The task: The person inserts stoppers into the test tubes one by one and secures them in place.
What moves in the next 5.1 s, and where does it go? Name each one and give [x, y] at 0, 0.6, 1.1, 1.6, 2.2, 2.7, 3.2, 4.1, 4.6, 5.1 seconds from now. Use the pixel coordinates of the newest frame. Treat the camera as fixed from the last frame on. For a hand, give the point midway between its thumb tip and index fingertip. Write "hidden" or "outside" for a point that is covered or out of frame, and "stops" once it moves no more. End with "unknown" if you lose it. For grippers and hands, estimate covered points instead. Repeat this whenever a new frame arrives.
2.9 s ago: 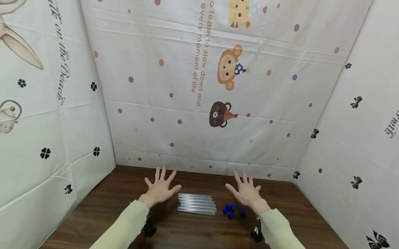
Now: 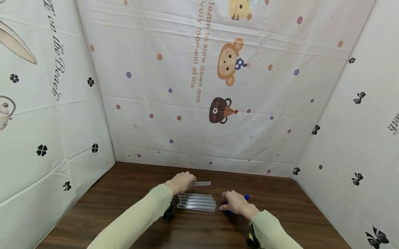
blue stopper: [226, 203] [228, 199] [229, 180] [222, 179] [221, 179] [217, 179] [216, 179] [214, 180] stops
right hand: [222, 209] [228, 201] [230, 183] [224, 182] [221, 182] [219, 182] stops

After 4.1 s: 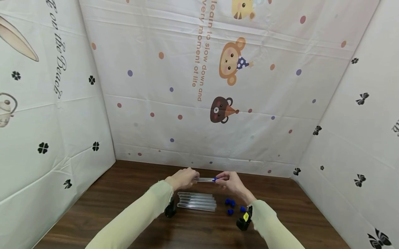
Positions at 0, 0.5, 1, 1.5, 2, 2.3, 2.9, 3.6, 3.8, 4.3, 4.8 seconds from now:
left hand: [198, 183] [199, 185] [200, 187] [200, 187] [200, 186] [200, 185] [202, 186] [205, 183] [205, 183] [205, 184] [208, 184]

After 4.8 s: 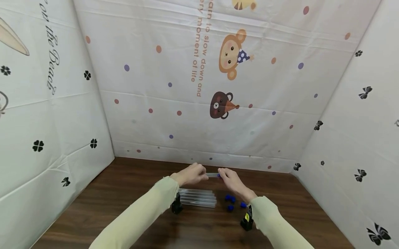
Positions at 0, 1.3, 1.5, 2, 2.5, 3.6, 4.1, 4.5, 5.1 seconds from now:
clear test tube: [205, 175] [205, 173] [205, 175] [206, 175] [207, 176] [166, 168] [146, 177] [140, 183] [136, 188]
blue stopper: [219, 175] [218, 173] [219, 175] [220, 175] [221, 178] [171, 160] [153, 165] [148, 172] [143, 175]
left hand: [208, 181] [207, 180] [207, 181] [206, 180] [209, 181] [165, 172] [148, 181] [141, 186] [137, 190]
right hand: [221, 176] [222, 176] [221, 177] [221, 176] [223, 179] [235, 186] [237, 188] stops

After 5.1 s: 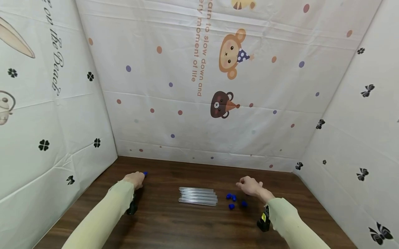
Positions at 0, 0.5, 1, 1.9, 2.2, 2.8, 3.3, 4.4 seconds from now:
clear test tube: [196, 189] [196, 189] [196, 189] [196, 189] [196, 189] [197, 188] [195, 188] [195, 170]
blue stopper: [229, 196] [229, 196] [229, 196] [229, 196] [229, 196] [229, 196] [228, 196] [233, 175]
left hand: [139, 188] [139, 189] [142, 188] [195, 185] [198, 191] [200, 189] [198, 188] [195, 173]
right hand: [240, 189] [241, 189] [242, 190] [231, 192] [229, 195] [230, 197] [228, 199] [233, 180]

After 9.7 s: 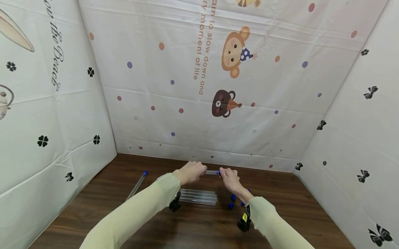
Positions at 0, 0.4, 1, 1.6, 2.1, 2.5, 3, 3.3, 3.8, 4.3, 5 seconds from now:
clear test tube: [204, 172] [204, 174] [206, 174] [205, 171] [206, 172] [206, 170] [204, 172] [203, 171] [200, 171] [170, 172] [152, 180]
blue stopper: [219, 173] [219, 174] [221, 172] [221, 172] [222, 172] [221, 171] [220, 173] [220, 173] [214, 169] [182, 156] [160, 165]
left hand: [203, 177] [204, 179] [206, 178] [209, 177] [209, 176] [210, 176] [209, 176] [209, 176] [201, 176] [177, 169] [156, 179]
right hand: [223, 176] [223, 176] [223, 174] [222, 172] [224, 174] [225, 171] [223, 174] [222, 174] [222, 173] [228, 174] [233, 178]

